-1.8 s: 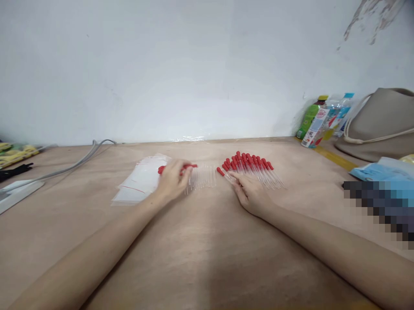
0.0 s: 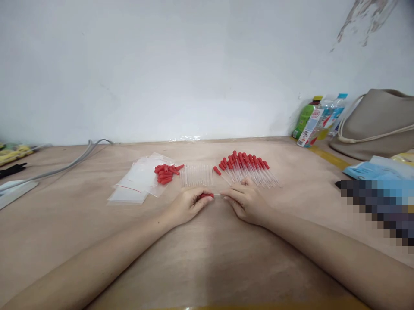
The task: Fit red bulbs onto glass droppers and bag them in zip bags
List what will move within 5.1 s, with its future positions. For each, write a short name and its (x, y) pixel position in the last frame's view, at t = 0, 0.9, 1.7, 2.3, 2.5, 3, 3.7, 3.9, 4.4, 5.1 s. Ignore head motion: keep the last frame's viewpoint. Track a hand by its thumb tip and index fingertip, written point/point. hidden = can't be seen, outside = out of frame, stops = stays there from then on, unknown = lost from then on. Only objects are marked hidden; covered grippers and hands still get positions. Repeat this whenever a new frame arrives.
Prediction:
red rubber bulb: (206, 196) (205, 198) (235, 153) hidden hidden hidden hidden hidden hidden hidden
clear glass dropper tube: (224, 196) (223, 197) (244, 170) hidden hidden hidden hidden hidden hidden hidden
red rubber bulb: hidden hidden hidden hidden hidden hidden (170, 163) (191, 173) (206, 190) (210, 199)
clear glass dropper tube: hidden hidden hidden hidden hidden hidden (221, 174) (230, 183) (224, 191) (224, 197)
left hand: (211, 198)/(214, 197) (211, 200)/(213, 198) (209, 199)/(208, 201) (209, 199)/(207, 202) (209, 199)/(207, 202) (178, 167)/(176, 163) (175, 163)/(176, 161) (193, 176)/(192, 174) (209, 192)/(210, 192) (212, 201)/(214, 201)
right hand: (227, 197)/(221, 196) (222, 195)/(228, 206) (242, 161)/(245, 170) (230, 165)/(235, 173) (215, 169)/(221, 174) (215, 171)/(218, 173) (225, 178)/(223, 175) (237, 186)/(229, 184) (232, 192)/(228, 192) (231, 197)/(225, 199)

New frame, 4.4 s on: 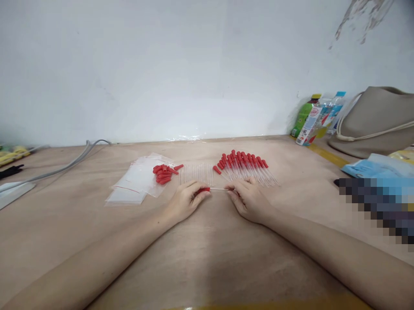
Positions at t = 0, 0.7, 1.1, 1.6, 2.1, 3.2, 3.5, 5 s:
red rubber bulb: (204, 189) (209, 199) (205, 200) (207, 197) (234, 153) hidden hidden hidden
clear glass dropper tube: (223, 190) (223, 197) (222, 198) (222, 199) (243, 170) hidden hidden hidden
clear glass dropper tube: hidden hidden hidden hidden hidden hidden (209, 174) (217, 196)
left hand: (208, 192)/(209, 191) (211, 201)/(213, 201) (211, 203)/(213, 201) (209, 200)/(212, 193) (209, 199)/(209, 198) (183, 166)/(182, 168) (180, 163)/(175, 166) (204, 196)/(206, 197)
right hand: (231, 192)/(227, 192) (230, 196)/(224, 198) (224, 198)/(223, 202) (224, 199)/(226, 201) (239, 160)/(242, 168) (211, 171)/(217, 176) (210, 171)/(214, 177) (221, 197)/(219, 200)

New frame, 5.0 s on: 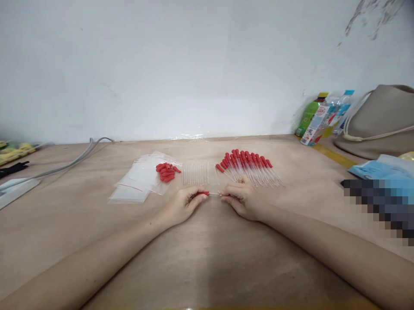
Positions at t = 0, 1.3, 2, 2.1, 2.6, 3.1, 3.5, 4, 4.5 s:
red rubber bulb: (203, 194) (226, 164) (233, 154) hidden hidden hidden hidden hidden hidden
clear glass dropper tube: (220, 195) (238, 176) (241, 169) hidden hidden hidden hidden hidden hidden
clear glass dropper tube: hidden hidden hidden hidden hidden hidden (216, 172) (227, 181) (227, 182)
left hand: (206, 195)/(209, 196) (204, 199)/(206, 187) (204, 198)/(206, 199) (205, 199)/(206, 198) (204, 199)/(206, 198) (205, 199)/(206, 199) (175, 172)/(175, 169) (169, 166)/(167, 165) (197, 191)/(195, 189)
right hand: (224, 197)/(222, 199) (238, 173)/(234, 173) (237, 163)/(237, 164) (235, 163)/(235, 166) (241, 161)/(243, 158) (216, 172)/(219, 174) (217, 170)/(219, 171) (233, 184)/(233, 187) (233, 186)/(229, 186)

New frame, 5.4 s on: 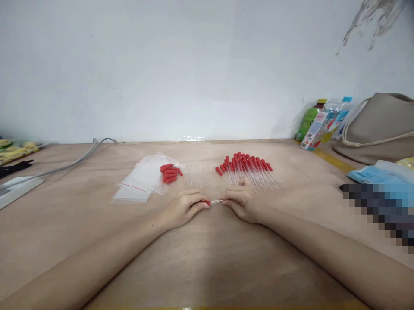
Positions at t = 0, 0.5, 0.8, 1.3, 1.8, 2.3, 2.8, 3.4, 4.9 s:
red rubber bulb: (206, 202) (203, 204) (204, 205) (236, 158) hidden hidden hidden hidden hidden
clear glass dropper tube: (221, 201) (220, 203) (220, 203) (244, 173) hidden hidden hidden hidden hidden
red rubber bulb: hidden hidden hidden hidden hidden hidden hidden (167, 174) (206, 199)
clear glass dropper tube: hidden hidden hidden hidden hidden hidden (218, 178) (230, 188) (222, 198)
left hand: (208, 203)/(210, 205) (209, 206)/(209, 206) (210, 206)/(212, 205) (205, 199)/(207, 189) (206, 199)/(207, 198) (200, 191)/(199, 190) (172, 174)/(172, 169) (170, 173)/(170, 172) (209, 201)/(212, 204)
right hand: (225, 200)/(222, 204) (220, 202)/(223, 208) (216, 201)/(222, 210) (240, 166)/(235, 166) (228, 169)/(230, 172) (212, 173)/(215, 176) (220, 179)/(223, 182) (237, 190)/(232, 190) (226, 200)/(221, 201)

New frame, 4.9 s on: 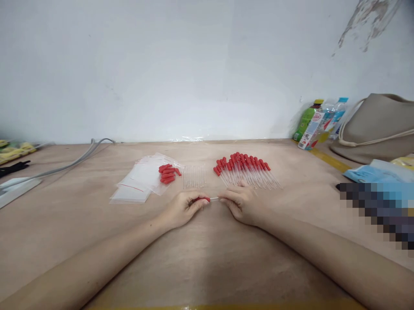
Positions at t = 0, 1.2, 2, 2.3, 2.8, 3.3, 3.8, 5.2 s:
red rubber bulb: (204, 199) (204, 197) (231, 162) hidden hidden hidden hidden hidden
red rubber bulb: hidden hidden hidden hidden hidden (166, 176) (176, 171) (203, 199)
clear glass dropper tube: hidden hidden hidden hidden hidden (210, 174) (228, 180) (221, 198)
left hand: (207, 200)/(210, 204) (209, 199)/(212, 195) (205, 200)/(211, 197) (206, 200)/(213, 197) (189, 182)/(189, 179) (171, 176)/(169, 175) (176, 174)/(179, 168) (210, 202)/(211, 202)
right hand: (224, 199)/(219, 200) (216, 198)/(217, 202) (229, 165)/(233, 169) (220, 166)/(224, 171) (205, 170)/(209, 174) (210, 173)/(214, 176) (234, 185)/(228, 181) (222, 197)/(222, 201)

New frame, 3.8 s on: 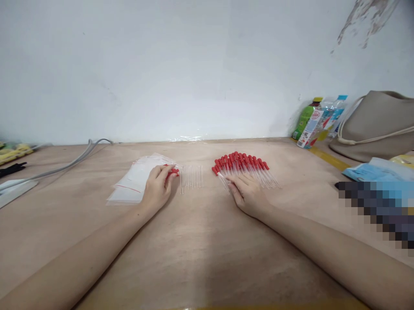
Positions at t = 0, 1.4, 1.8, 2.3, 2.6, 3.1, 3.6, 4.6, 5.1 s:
red rubber bulb: (173, 171) (201, 200) (202, 203) (214, 180) (235, 150) (228, 156) hidden hidden hidden
clear glass dropper tube: (226, 180) (219, 199) (219, 202) (231, 183) (245, 167) hidden hidden hidden hidden
red rubber bulb: hidden hidden hidden hidden hidden hidden hidden (187, 182) (202, 188)
clear glass dropper tube: hidden hidden hidden hidden hidden hidden hidden (225, 181) (218, 190)
left hand: (174, 175)/(177, 168) (208, 202)/(209, 202) (208, 206)/(211, 204) (203, 198)/(201, 180) (206, 202)/(211, 198) (207, 203)/(211, 203) (180, 180)/(180, 177) (187, 184)/(188, 183) (202, 191)/(206, 189)
right hand: (232, 185)/(226, 181) (220, 197)/(220, 201) (215, 201)/(219, 209) (230, 183)/(227, 186) (238, 161)/(241, 168) (224, 161)/(230, 167) (206, 173)/(210, 174) (232, 185)/(228, 184) (224, 194)/(217, 192)

